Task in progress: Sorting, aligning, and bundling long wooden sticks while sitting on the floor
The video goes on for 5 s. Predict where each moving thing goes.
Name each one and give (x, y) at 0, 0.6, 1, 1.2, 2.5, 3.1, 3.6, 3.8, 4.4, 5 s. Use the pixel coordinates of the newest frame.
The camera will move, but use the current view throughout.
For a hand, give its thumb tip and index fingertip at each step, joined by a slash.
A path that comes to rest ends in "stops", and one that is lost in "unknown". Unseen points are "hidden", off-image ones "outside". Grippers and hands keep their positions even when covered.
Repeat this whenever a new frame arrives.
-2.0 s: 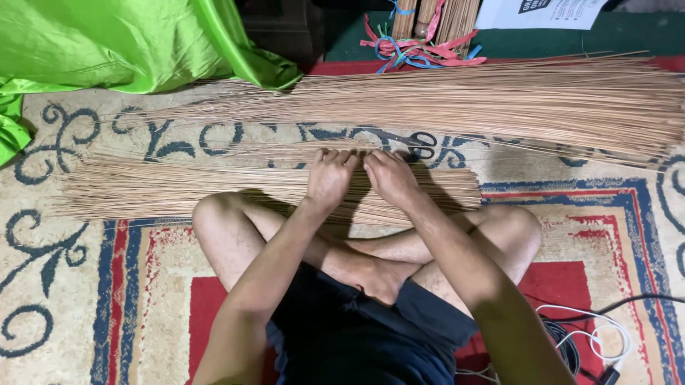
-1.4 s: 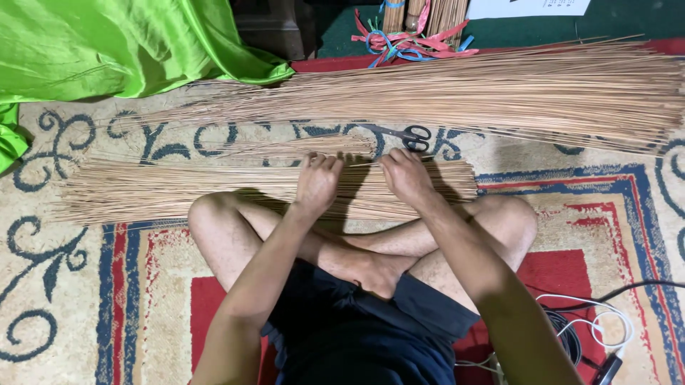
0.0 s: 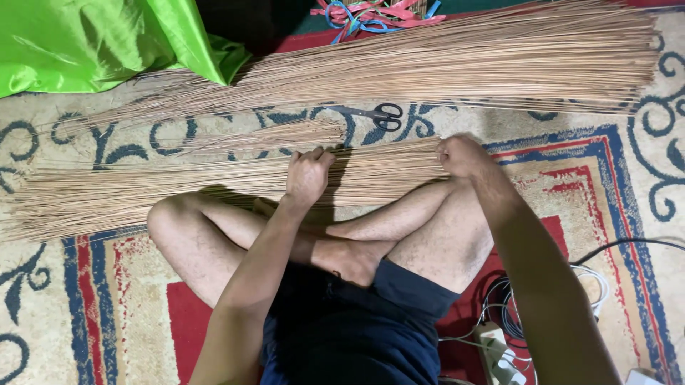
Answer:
left hand: (331, 161)/(330, 162) (330, 160)/(329, 159) (332, 161)/(329, 160) (330, 160)/(328, 159) (328, 166)/(325, 166) (319, 155)/(319, 153) (318, 156)/(320, 154) (317, 156)/(319, 156) (320, 155)/(321, 157) (323, 155)/(323, 159)
right hand: (441, 157)/(437, 157) (437, 152)/(431, 148) (435, 152)/(430, 151) (433, 161)/(430, 158) (427, 168)/(424, 168) (444, 131)/(450, 124) (447, 124)/(474, 112) (445, 124)/(472, 113) stops

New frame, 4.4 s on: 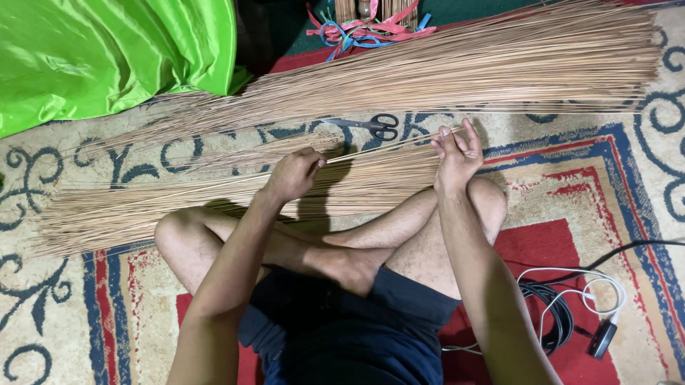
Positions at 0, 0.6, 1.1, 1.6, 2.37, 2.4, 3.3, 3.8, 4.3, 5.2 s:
long thin wooden stick: (300, 166) (300, 165) (281, 167) (289, 173) (336, 159) (340, 160) (417, 161) (430, 168) (423, 174) (409, 160)
left hand: (320, 164)/(321, 166) (323, 164)/(323, 168) (325, 167)/(330, 167) (316, 178)/(323, 176) (295, 169)/(298, 168) (290, 169)/(293, 168) (313, 167)/(311, 168) (310, 175)/(312, 170) (314, 176)/(317, 166) (282, 165)/(282, 155)
right hand: (444, 129)/(465, 120) (447, 131)/(467, 122) (392, 144)/(395, 127) (363, 174)/(357, 173) (375, 161)/(370, 160) (381, 160)/(376, 159) (371, 168)/(368, 168) (390, 168)/(390, 169) (330, 178)/(327, 181) (385, 128)/(388, 120)

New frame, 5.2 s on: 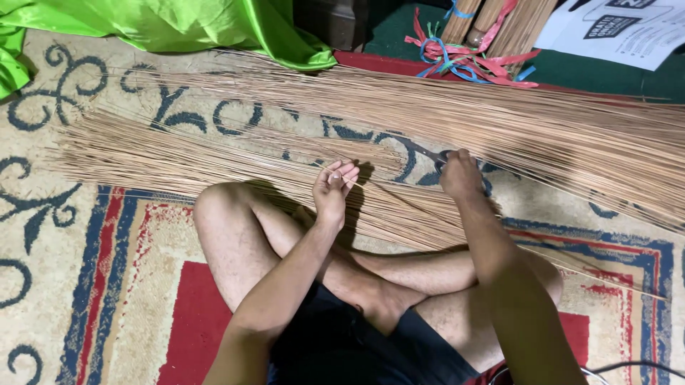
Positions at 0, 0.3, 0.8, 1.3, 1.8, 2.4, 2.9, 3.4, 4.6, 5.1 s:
black-handled scissors: (435, 157) (436, 162) (457, 165) (363, 157) (354, 157) (354, 168) (352, 169) (352, 168) (426, 163) (426, 159)
long thin wooden stick: (471, 219) (466, 217) (467, 218) (456, 217) (455, 222) (460, 225) (462, 224) (463, 225) (482, 233) (478, 215)
left hand: (336, 173)/(339, 163) (336, 172)/(336, 160) (341, 169)/(340, 157) (344, 171)/(345, 159) (344, 173)/(346, 161) (347, 173)/(348, 164) (346, 172)/(346, 164) (346, 173)/(347, 169) (342, 178)/(343, 169) (310, 157)/(310, 150)
right hand: (444, 168)/(449, 160) (445, 174)/(452, 165) (473, 188)/(474, 171) (373, 183)/(391, 162) (366, 176)/(382, 167) (370, 182)/(379, 173) (369, 185)/(378, 178) (360, 181)/(376, 166) (437, 168)/(440, 159) (434, 206)/(429, 207)

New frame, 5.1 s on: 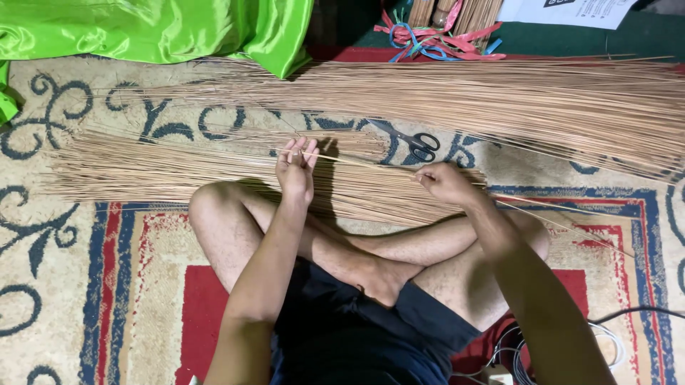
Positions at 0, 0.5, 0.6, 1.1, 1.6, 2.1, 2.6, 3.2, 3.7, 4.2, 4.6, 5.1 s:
long thin wooden stick: (460, 182) (466, 188) (469, 188) (404, 171) (334, 164) hidden hidden hidden hidden hidden hidden hidden
left hand: (295, 150)/(294, 143) (373, 186)/(379, 163) (373, 185)/(373, 182) (332, 181)/(337, 179) (329, 179)/(330, 172) (324, 187)/(329, 178) (324, 183)/(326, 175) (322, 183)/(323, 170) (278, 126)/(281, 124) (278, 127)/(281, 129) (307, 145)/(308, 139) (320, 127)/(327, 115)
right hand: (418, 179)/(414, 182) (389, 185)/(385, 185) (388, 187)/(386, 190) (418, 184)/(413, 184) (416, 185)/(415, 184) (410, 192)/(405, 187) (411, 189)/(409, 184) (408, 190)/(411, 181) (396, 187)/(399, 174) (381, 166)/(383, 156) (405, 149)/(409, 136) (405, 148)/(412, 136)

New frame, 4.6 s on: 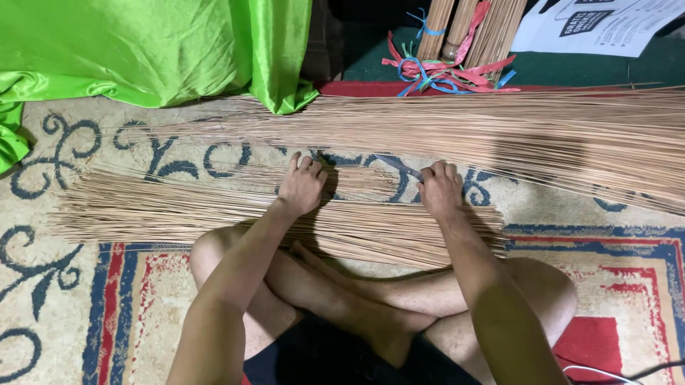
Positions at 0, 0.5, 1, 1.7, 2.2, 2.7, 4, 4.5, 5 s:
long thin wooden stick: hidden hidden hidden hidden hidden hidden (389, 147) (403, 160) (407, 139)
left hand: (318, 187)/(319, 180) (332, 167)/(339, 155) (328, 197)/(332, 165) (331, 191)/(332, 168) (330, 192)/(332, 168) (337, 189)/(335, 164) (335, 150)/(335, 150) (342, 158)/(342, 152) (330, 142)/(337, 138)
right hand: (420, 188)/(424, 174) (421, 189)/(428, 176) (387, 190)/(391, 170) (392, 201)/(395, 178) (392, 195)/(397, 170) (388, 198)/(395, 169) (390, 191)/(399, 175) (381, 182)/(387, 166) (394, 187)/(399, 170)

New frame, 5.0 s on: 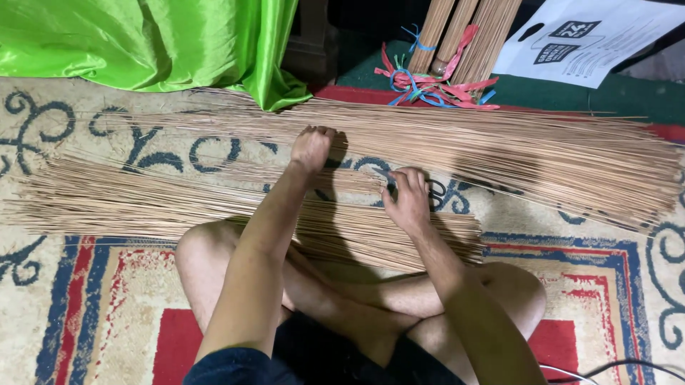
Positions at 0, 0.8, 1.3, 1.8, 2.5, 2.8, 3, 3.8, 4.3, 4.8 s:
long thin wooden stick: (396, 148) (403, 194) (430, 208) (418, 214) (396, 218) (348, 211) (339, 210) (345, 212) stops
left hand: (321, 145)/(328, 141) (299, 183)/(299, 181) (364, 205)/(364, 205) (368, 217)/(371, 216) (369, 225)/(373, 224) (371, 215)/(375, 217) (380, 220)/(386, 220) stops
right hand: (384, 192)/(390, 176) (414, 203)/(412, 198) (405, 207)/(403, 202) (398, 215)/(399, 212) (414, 226)/(415, 222) (481, 232)/(477, 231) (482, 243)/(479, 237) (491, 248)/(486, 243) (502, 218)/(510, 213) (495, 217)/(513, 207)

